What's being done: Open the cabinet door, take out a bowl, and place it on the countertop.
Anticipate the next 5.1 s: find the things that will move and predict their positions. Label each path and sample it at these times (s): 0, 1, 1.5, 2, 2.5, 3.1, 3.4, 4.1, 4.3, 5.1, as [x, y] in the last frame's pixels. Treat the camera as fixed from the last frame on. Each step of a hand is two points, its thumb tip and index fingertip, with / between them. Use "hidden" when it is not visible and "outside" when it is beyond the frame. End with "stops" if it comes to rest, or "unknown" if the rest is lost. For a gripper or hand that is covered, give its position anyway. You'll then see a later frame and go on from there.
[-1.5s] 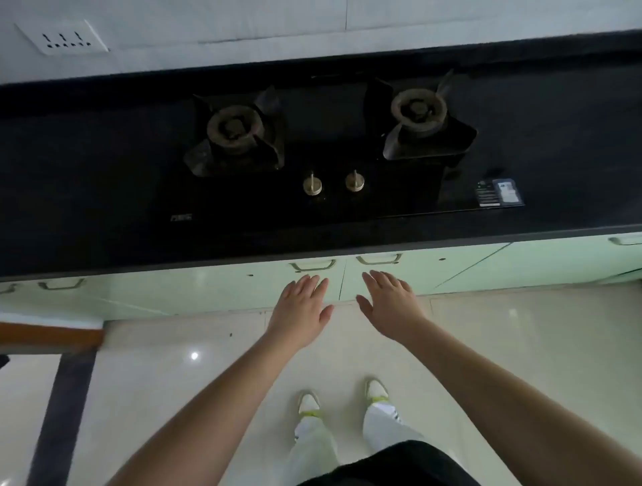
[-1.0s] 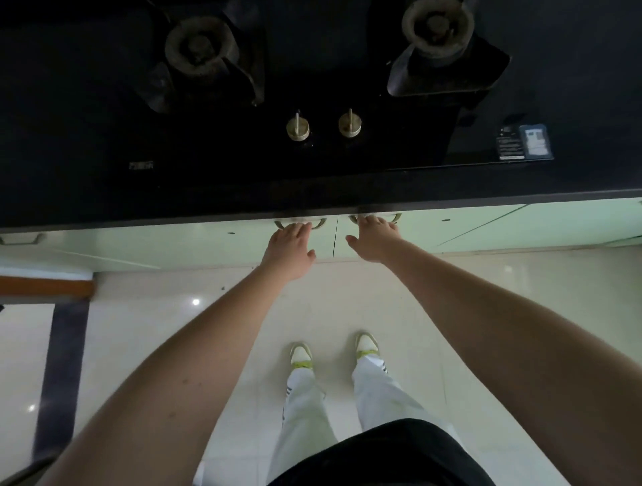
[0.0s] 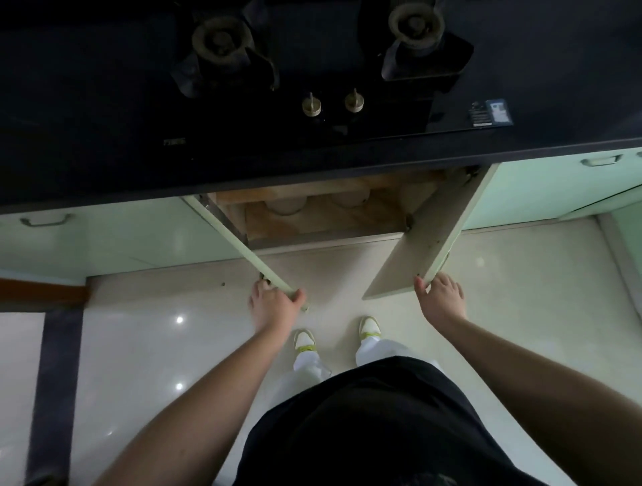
pale green cabinet door: [244, 251] [246, 274] [217, 280] [205, 280] [196, 257] stops
pale green cabinet door: [433, 235] [477, 249] stops
left hand: [299, 291]/[278, 299] [280, 335]/[262, 324] [217, 362]/[203, 342] [185, 365]/[185, 351] [238, 293]/[225, 255] [280, 233]/[263, 203] [282, 226]/[268, 203] [280, 212]/[270, 197] [278, 208]/[271, 197] [280, 204]/[269, 188]
right hand: [419, 278]/[433, 277] [449, 304]/[459, 291] [320, 313]/[325, 282] [273, 324]/[281, 288] [287, 291]/[298, 251] [316, 231]/[321, 203] [307, 223]/[311, 199] [296, 207]/[296, 190] stops

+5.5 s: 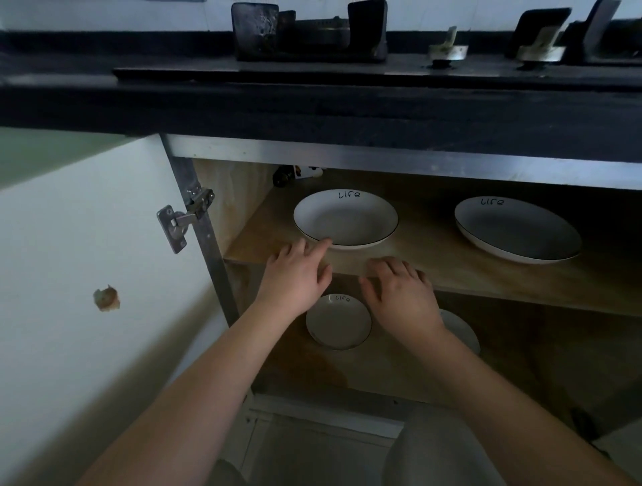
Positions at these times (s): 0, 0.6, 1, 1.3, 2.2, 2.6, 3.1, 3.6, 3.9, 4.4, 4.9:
white bowl with Life lettering: [345, 217] [341, 229] [341, 249] [336, 261] [327, 277] [302, 251] hidden hidden hidden hidden hidden
left hand: [329, 265]/[328, 236] [264, 215]/[275, 220] [263, 218]/[285, 239] [247, 235]/[270, 252] [203, 267]/[255, 272] [60, 265]/[162, 277] unknown
right hand: [363, 279]/[371, 265] [408, 224]/[398, 226] [418, 234]/[397, 242] [425, 241]/[398, 253] [421, 284]/[397, 271] [490, 279]/[443, 266] unknown

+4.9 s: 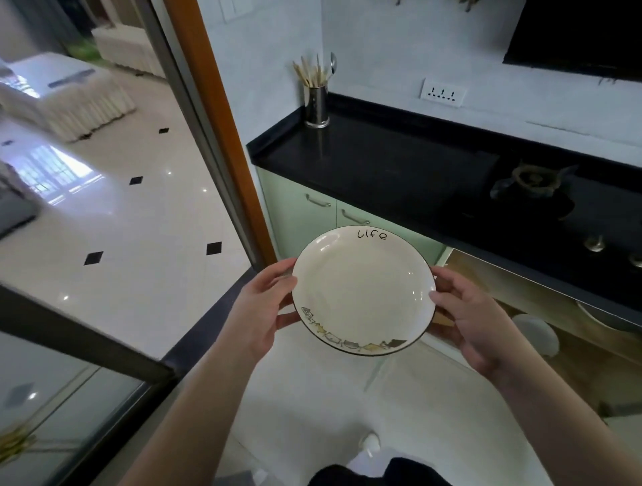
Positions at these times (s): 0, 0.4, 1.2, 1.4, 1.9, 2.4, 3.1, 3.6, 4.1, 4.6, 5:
white bowl with Life lettering: [363, 290] [334, 231] [272, 156] [289, 153] [324, 144] [325, 157] [325, 161] [326, 159] [323, 144] stops
left hand: [295, 282]/[302, 262] [276, 216]/[281, 200] [216, 129]/[218, 122] [239, 122]/[242, 117] [290, 115]/[295, 110] [299, 134]/[301, 126] [301, 140]/[305, 133] [300, 138]/[302, 135] [300, 120]/[299, 117] [291, 103]/[291, 103] [273, 95]/[279, 92]
right hand: [427, 295]/[419, 270] [387, 220]/[379, 202] [299, 141]/[295, 125] [314, 141]/[313, 126] [349, 134]/[350, 122] [344, 145]/[347, 139] [342, 148]/[346, 142] [342, 144]/[348, 141] [335, 134]/[342, 136] [320, 115]/[330, 115] [304, 108]/[318, 105]

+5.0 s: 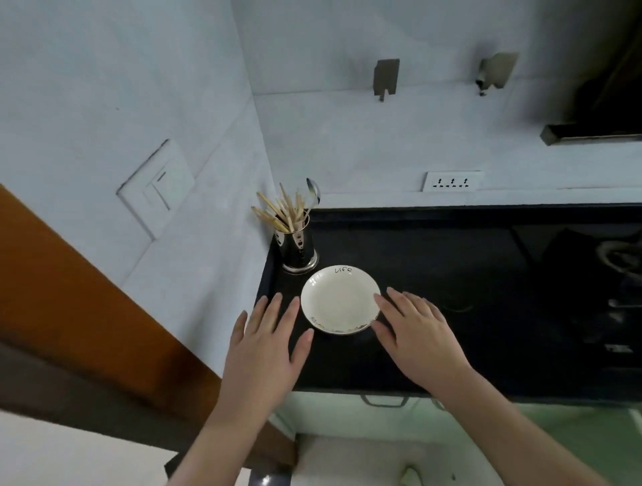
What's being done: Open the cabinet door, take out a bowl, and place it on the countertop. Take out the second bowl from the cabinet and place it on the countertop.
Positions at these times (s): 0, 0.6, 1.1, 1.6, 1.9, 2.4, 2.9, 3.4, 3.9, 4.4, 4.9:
left hand: [310, 329]/[297, 299] [472, 444]/[466, 359] unknown
right hand: [373, 323]/[377, 295] [553, 485]/[567, 421] unknown

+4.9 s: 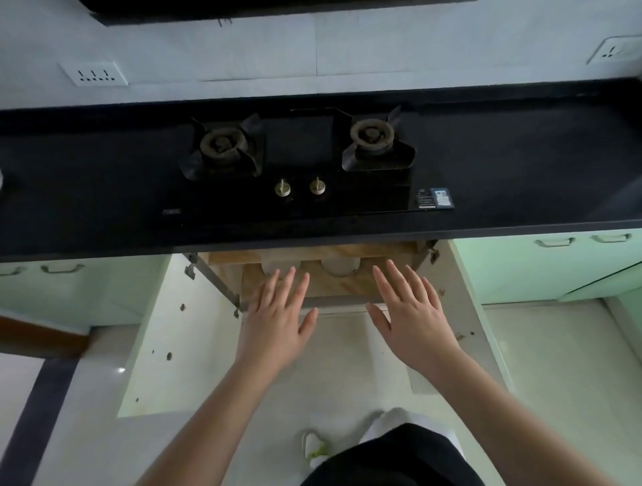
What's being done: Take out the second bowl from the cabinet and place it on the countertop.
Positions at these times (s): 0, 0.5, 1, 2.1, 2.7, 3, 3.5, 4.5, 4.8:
white bowl with Life lettering: [346, 232] [346, 232] [346, 232] [346, 232] [346, 232] [346, 232] [348, 232] [345, 244] [339, 256]
left hand: [316, 306]/[303, 274] [327, 283]/[315, 262] [331, 275]/[323, 259] [325, 268]/[320, 255] [328, 262]/[321, 253] [329, 251]/[324, 238] [313, 226]/[316, 223] [304, 229]/[314, 231] [297, 241]/[310, 245]
right hand: [368, 303]/[378, 265] [352, 279]/[356, 257] [341, 275]/[344, 259] [337, 269]/[338, 254] [342, 252]/[345, 236] [340, 251]/[343, 237] [378, 235]/[382, 226] [383, 238]/[380, 233] [376, 245]/[366, 245]

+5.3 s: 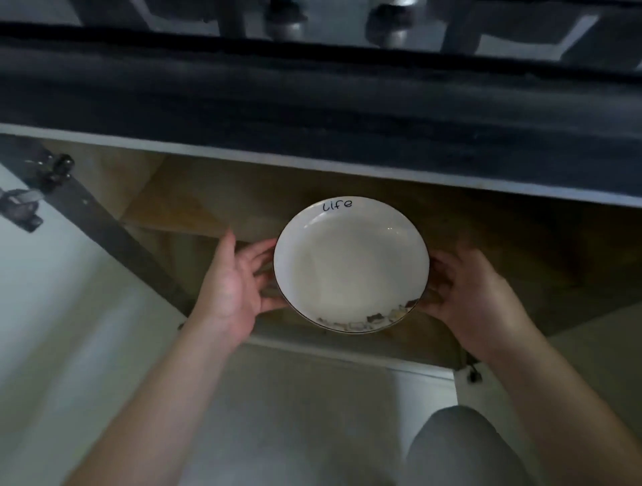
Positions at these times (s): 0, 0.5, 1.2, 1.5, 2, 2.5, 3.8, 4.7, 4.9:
white bowl with Life lettering: [351, 265] [245, 439] hidden hidden hidden hidden hidden outside outside
left hand: [230, 230]/[280, 238] outside/[109, 404] unknown
right hand: [445, 252]/[433, 249] [447, 352]/[383, 371] unknown

